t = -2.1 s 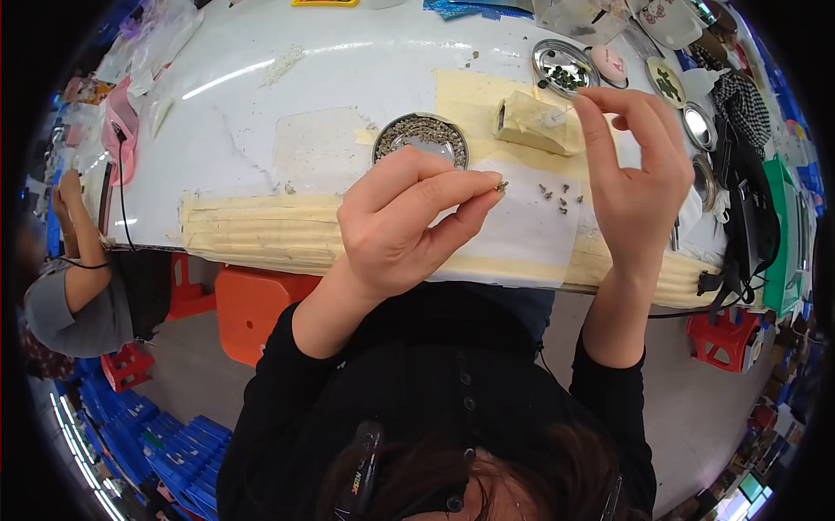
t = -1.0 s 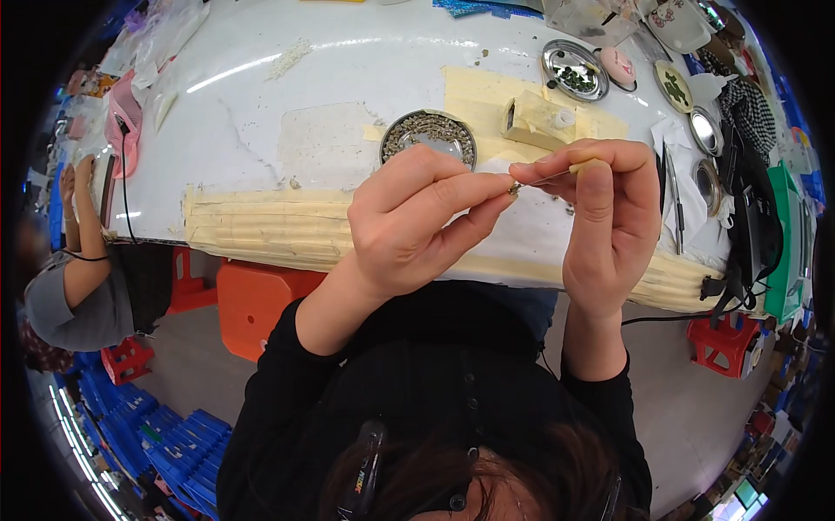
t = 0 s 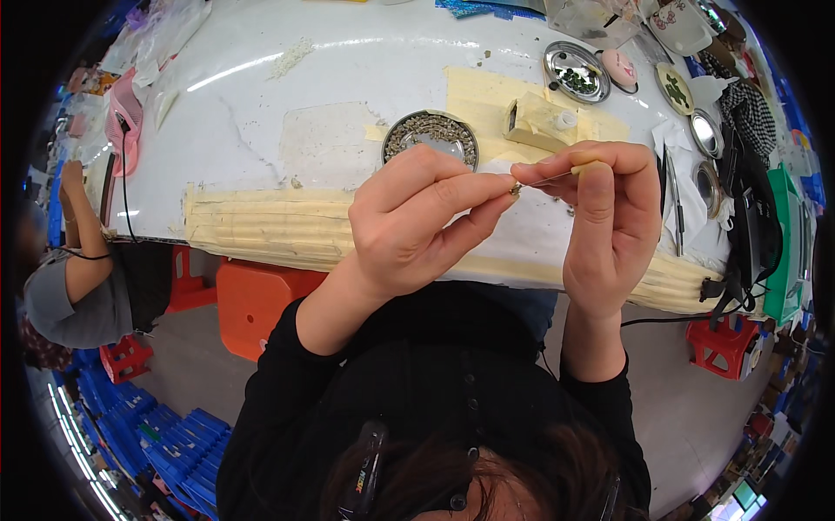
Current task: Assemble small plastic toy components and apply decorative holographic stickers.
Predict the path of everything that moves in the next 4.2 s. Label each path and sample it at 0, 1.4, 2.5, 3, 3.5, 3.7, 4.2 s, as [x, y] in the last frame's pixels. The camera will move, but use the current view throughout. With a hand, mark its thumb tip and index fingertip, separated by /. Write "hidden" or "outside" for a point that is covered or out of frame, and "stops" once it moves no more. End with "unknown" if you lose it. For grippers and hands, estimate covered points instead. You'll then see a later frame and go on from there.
needle applicator with yellow handle: [579, 169] [576, 107] stops
right hand: [594, 167]/[579, 157] [523, 195]/[503, 199] [538, 192]/[520, 196] [541, 193]/[519, 198] [535, 192]/[518, 196] stops

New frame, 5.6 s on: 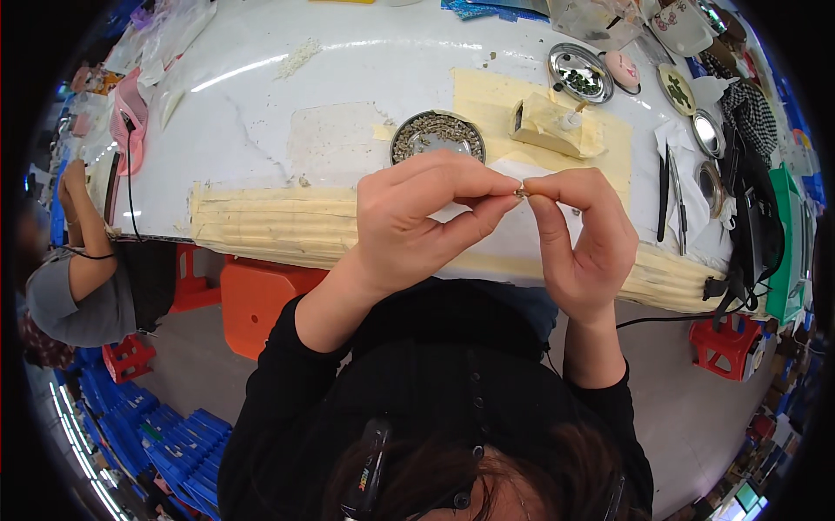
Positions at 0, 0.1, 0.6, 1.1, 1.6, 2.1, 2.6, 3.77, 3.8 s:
right hand: [529, 198]/[537, 186] [523, 204]/[528, 184] [531, 201]/[532, 187] [538, 202]/[530, 189] [530, 200]/[530, 190] [533, 198]/[534, 189] [531, 198]/[524, 189] [545, 199]/[521, 171] [549, 198]/[522, 170]

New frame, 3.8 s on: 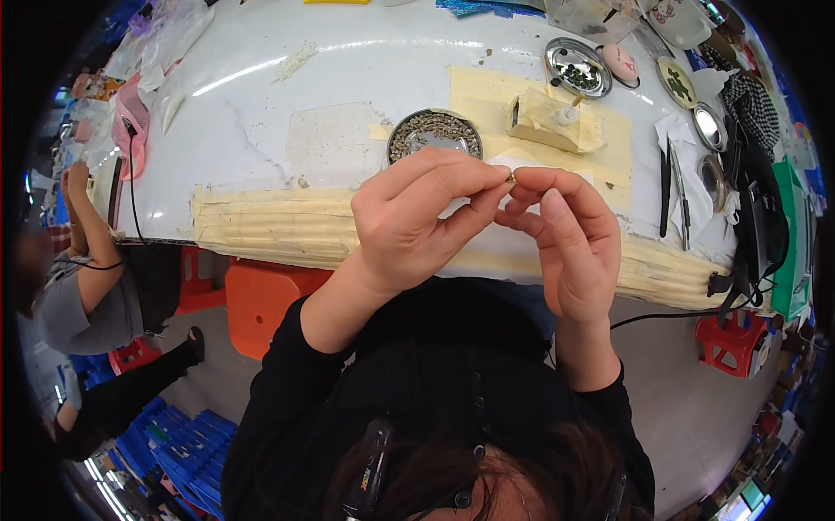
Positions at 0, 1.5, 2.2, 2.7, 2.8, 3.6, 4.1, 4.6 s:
right hand: [546, 194]/[519, 167] [525, 194]/[529, 192] [527, 196]/[529, 194] [524, 208]/[523, 177] [518, 211]/[521, 176] [543, 206]/[515, 168] [505, 212]/[511, 171] [556, 205]/[507, 164]

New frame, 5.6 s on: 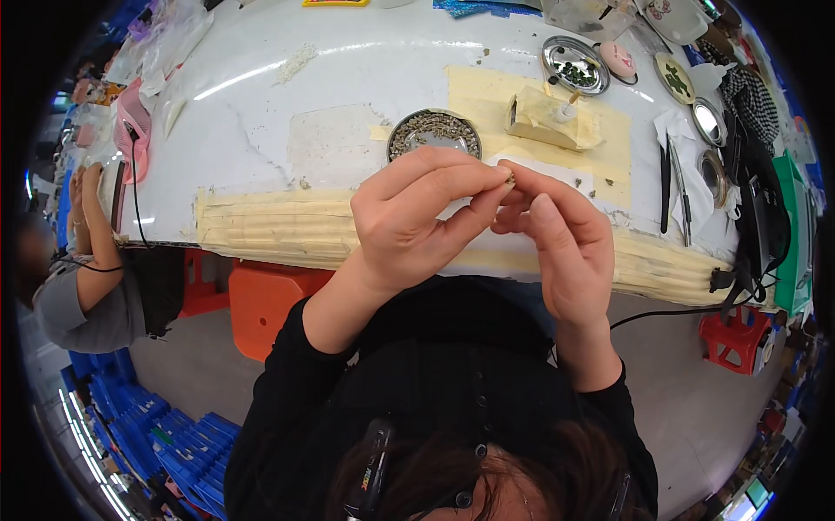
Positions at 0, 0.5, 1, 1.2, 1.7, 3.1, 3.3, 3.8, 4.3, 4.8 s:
small metallic toy component: [510, 181] [509, 180] [509, 179] [507, 176] [509, 184] [507, 174] [508, 178] [520, 193] stops
right hand: [531, 205]/[509, 164] [503, 208]/[514, 167] [541, 202]/[519, 167] [519, 211]/[520, 172] [541, 197]/[511, 171] [525, 213]/[521, 183] [521, 211]/[537, 183] [522, 197]/[528, 193] [528, 197]/[517, 193] [521, 192]/[529, 189]

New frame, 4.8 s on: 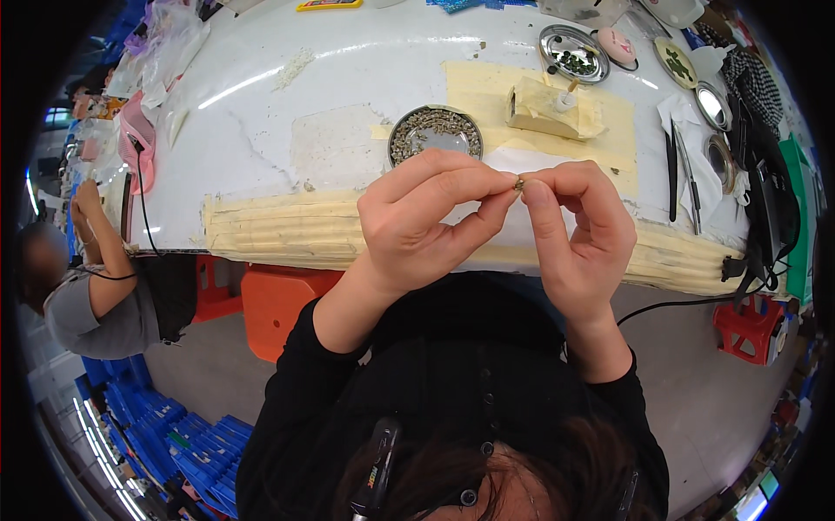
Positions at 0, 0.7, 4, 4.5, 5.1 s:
small metallic toy component: [519, 185] [510, 155] [523, 158] [523, 159] [516, 155]
needle applicator with yellow handle: [571, 86] [566, 72] [578, 136] [605, 127] [583, 96]
left hand: [496, 187]/[502, 171] [491, 163]/[491, 148] [502, 166]/[506, 153] [502, 167]/[506, 154] [497, 163]/[498, 150]
right hand: [525, 185]/[533, 182] [577, 88]/[585, 85] [592, 130]/[579, 127] [620, 118]/[608, 115] [533, 163]/[540, 147]

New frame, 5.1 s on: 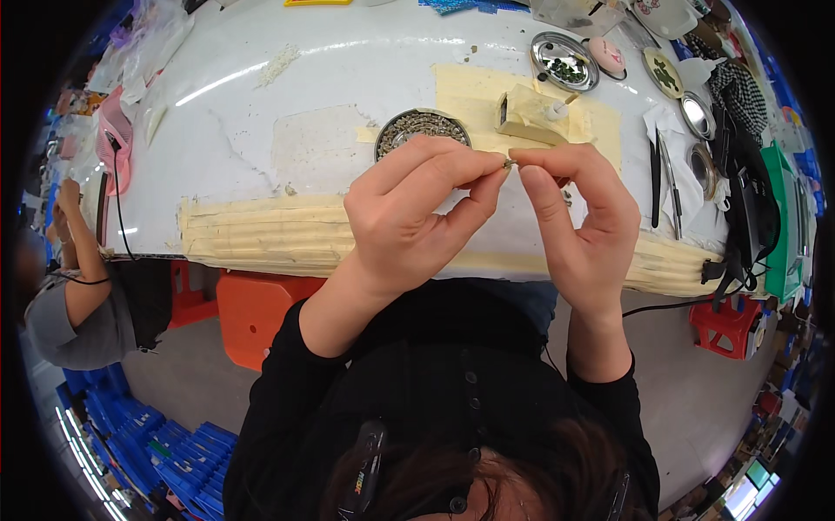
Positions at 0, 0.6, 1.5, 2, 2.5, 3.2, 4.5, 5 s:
small metallic toy component: [508, 163] [516, 174] [509, 167] [513, 171] [516, 174] [520, 186] [472, 182] [448, 182]
right hand: [524, 171]/[531, 156] [519, 178]/[519, 174] [524, 189]/[513, 160] [508, 199]/[511, 168] [507, 189]/[524, 170] [532, 180]/[514, 179] [482, 184]/[475, 183] [458, 183]/[461, 183]

